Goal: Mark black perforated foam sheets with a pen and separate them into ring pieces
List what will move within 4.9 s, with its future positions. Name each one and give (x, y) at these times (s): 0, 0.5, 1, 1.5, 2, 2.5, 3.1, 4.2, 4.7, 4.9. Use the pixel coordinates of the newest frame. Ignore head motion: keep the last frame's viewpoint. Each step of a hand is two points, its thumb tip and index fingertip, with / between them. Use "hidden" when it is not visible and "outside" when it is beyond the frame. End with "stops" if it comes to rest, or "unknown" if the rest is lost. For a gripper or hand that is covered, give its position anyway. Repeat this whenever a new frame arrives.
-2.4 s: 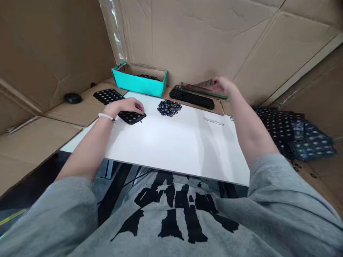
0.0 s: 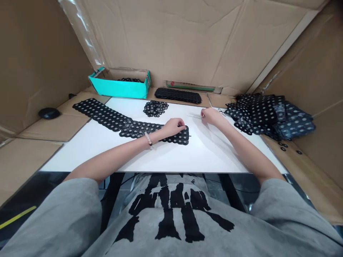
white pen: (200, 116) (202, 123) (207, 122) (207, 122) (207, 122) (206, 124) (208, 122) (209, 122) (207, 123) (203, 125)
right hand: (204, 117)/(202, 116) (198, 108)/(192, 124) (190, 121)/(190, 121) (191, 122)/(192, 122) (190, 121)/(193, 123) (190, 123)/(190, 124) (189, 125)/(192, 125) (190, 123)/(193, 124) (189, 122)/(190, 124) (187, 123)/(188, 126)

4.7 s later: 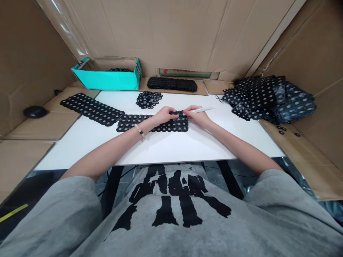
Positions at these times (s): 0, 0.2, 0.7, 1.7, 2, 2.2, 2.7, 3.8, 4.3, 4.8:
white pen: (199, 111) (196, 113) (198, 110) (195, 114) (194, 115) (193, 116) (200, 108) (196, 113) (197, 112) (192, 114)
left hand: (180, 118)/(177, 118) (180, 117)/(177, 119) (179, 122)/(177, 116) (178, 119)/(179, 115) (179, 120)/(178, 115) (178, 120)/(179, 115) (176, 115)/(173, 115) (181, 118)/(176, 119) (180, 123)/(179, 117) (179, 118)/(180, 112)

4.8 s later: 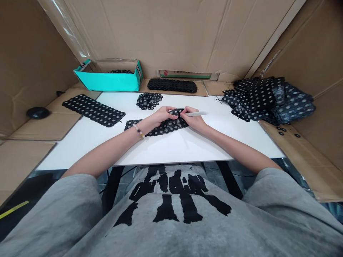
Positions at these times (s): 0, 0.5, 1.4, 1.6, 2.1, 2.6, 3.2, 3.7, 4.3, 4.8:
black perforated foam sheet: (159, 126) (162, 127) (163, 127) (163, 127) (163, 126) (166, 127) (166, 128) (168, 127) (167, 127) (171, 128)
left hand: (179, 119)/(180, 112) (178, 119)/(176, 119) (179, 123)/(177, 117) (179, 123)/(179, 113) (178, 122)/(180, 112) (178, 121)/(178, 119) (177, 122)/(176, 113) (177, 125)/(179, 114) (179, 124)/(180, 114) (178, 121)/(174, 122)

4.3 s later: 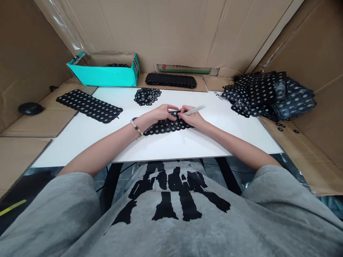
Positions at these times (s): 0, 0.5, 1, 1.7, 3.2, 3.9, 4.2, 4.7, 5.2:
black perforated foam sheet: (166, 124) (169, 125) (169, 125) (167, 125) (174, 124) stops
white pen: (192, 111) (197, 108) (193, 110) (191, 113) (198, 107) stops
left hand: (177, 121)/(179, 111) (177, 118)/(173, 119) (174, 120)/(177, 114) (176, 119)/(179, 112) (175, 119)/(174, 116) (175, 118)/(173, 117) (174, 118)/(173, 117) (177, 117)/(175, 119) (177, 117)/(175, 119)

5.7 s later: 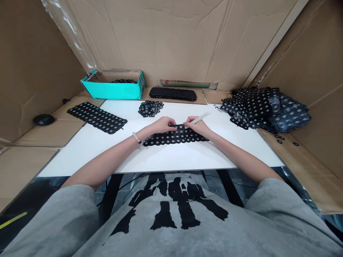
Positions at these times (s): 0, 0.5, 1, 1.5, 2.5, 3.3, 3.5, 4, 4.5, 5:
black perforated foam sheet: (176, 134) (175, 133) (176, 134) (175, 134) (176, 131) (180, 134) (180, 134) (178, 135) (179, 134) (183, 134)
white pen: (197, 119) (195, 122) (194, 123) (191, 124) (193, 124) (194, 121) (193, 124) (195, 122) (194, 124) (198, 121)
right hand: (184, 124)/(188, 127) (181, 122)/(182, 125) (182, 125)/(181, 125) (181, 125)/(180, 126) (181, 126)/(182, 128) (180, 124)/(183, 126) (180, 125)/(182, 127) (181, 126)/(183, 128) (180, 128)/(183, 130) (184, 128)/(186, 130)

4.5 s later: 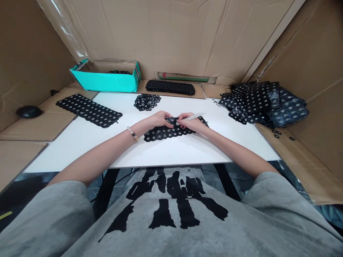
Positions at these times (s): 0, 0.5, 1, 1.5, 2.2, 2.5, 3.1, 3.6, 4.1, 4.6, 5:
black perforated foam sheet: (176, 128) (181, 128) (183, 128) (182, 127) (181, 127) (181, 127) (187, 127) (186, 127) (186, 126) (186, 126) (193, 127)
left hand: (174, 128)/(172, 123) (174, 125)/(173, 123) (174, 124)/(172, 125) (173, 128)/(172, 125) (173, 127)/(176, 119) (173, 126)/(175, 120) (175, 123)/(171, 124) (174, 125)/(171, 126) (172, 127)/(174, 117) (173, 126)/(174, 117) (175, 125)/(173, 124)

